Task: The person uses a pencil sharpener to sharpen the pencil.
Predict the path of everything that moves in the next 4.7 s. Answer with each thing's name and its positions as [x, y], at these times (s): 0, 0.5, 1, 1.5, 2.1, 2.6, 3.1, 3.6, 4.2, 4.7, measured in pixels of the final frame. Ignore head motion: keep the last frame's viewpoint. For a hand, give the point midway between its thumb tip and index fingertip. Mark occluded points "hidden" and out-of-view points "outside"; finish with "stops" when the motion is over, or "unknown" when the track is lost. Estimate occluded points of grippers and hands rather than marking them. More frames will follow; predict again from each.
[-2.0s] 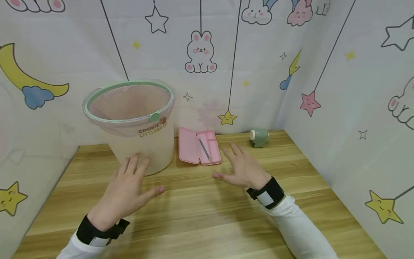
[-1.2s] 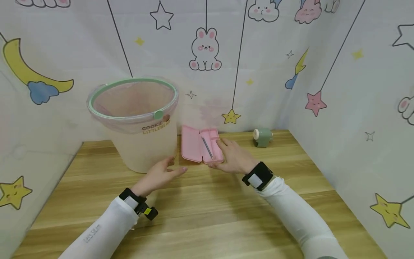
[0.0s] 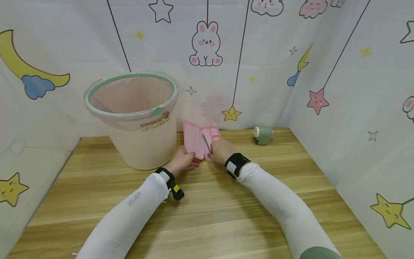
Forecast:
pink pencil case: [201, 141] [201, 143] [201, 147] [200, 150] [198, 157] [196, 163] [192, 170] [188, 181] [192, 182] [192, 182]
teal pencil: [207, 143] [206, 146] [205, 149] [207, 149] [213, 150] [219, 155] [220, 164] [217, 176] [209, 181] [206, 178]
left hand: [193, 152] [190, 154] [188, 156] [186, 157] [178, 156] [171, 158] [164, 159] [163, 161] [166, 158] [172, 161]
right hand: [209, 154] [207, 156] [206, 159] [209, 159] [217, 161] [224, 159] [229, 163] [229, 171] [222, 177] [217, 176]

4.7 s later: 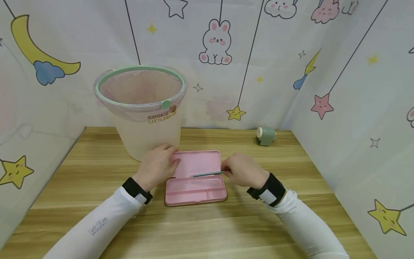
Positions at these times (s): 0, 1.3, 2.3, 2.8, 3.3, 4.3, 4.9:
teal pencil: [210, 174] [207, 164] [194, 164] [193, 164] [190, 163] [193, 161] [193, 157]
green hand-crank pencil sharpener: [266, 136] [266, 136] [265, 134] [265, 134] [264, 136] [260, 137] [238, 145]
left hand: [177, 155] [198, 165] [187, 166] [186, 166] [184, 165] [186, 163] [187, 159]
right hand: [220, 173] [208, 164] [240, 132] [252, 131] [254, 133] [251, 136] [229, 144]

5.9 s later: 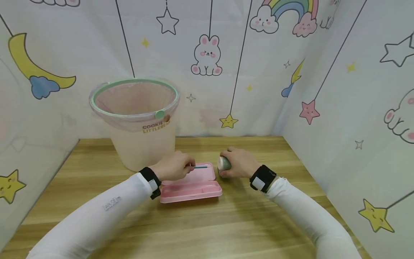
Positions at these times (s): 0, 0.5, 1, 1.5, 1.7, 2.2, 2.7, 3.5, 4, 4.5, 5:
teal pencil: [197, 168] [198, 166] [205, 165] [206, 167] [206, 167] [208, 167] [212, 167] [213, 167] stops
left hand: [191, 168] [191, 166] [198, 166] [198, 169] [198, 169] [200, 170] [202, 168] [203, 167] stops

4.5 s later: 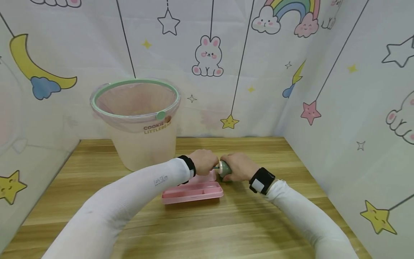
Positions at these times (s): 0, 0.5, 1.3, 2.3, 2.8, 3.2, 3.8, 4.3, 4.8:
left hand: [207, 168] [207, 167] [210, 166] [211, 166] [224, 170] stops
right hand: [219, 171] [219, 170] [219, 170] [219, 170] [230, 165] [238, 161] [236, 160] stops

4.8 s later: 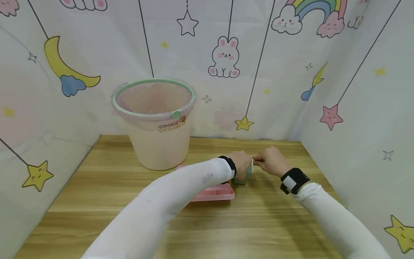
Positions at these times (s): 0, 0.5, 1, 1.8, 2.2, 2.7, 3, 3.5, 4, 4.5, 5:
right hand: [248, 161] [248, 161] [248, 165] [247, 178] [247, 179] [248, 182] [249, 184] [251, 181] [250, 177] [251, 172] [250, 171]

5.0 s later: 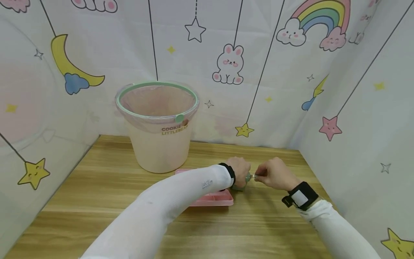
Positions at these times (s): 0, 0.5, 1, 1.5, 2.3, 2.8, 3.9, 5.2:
right hand: [251, 178] [251, 174] [252, 173] [251, 170] [251, 171] [249, 173] [248, 183] [251, 189]

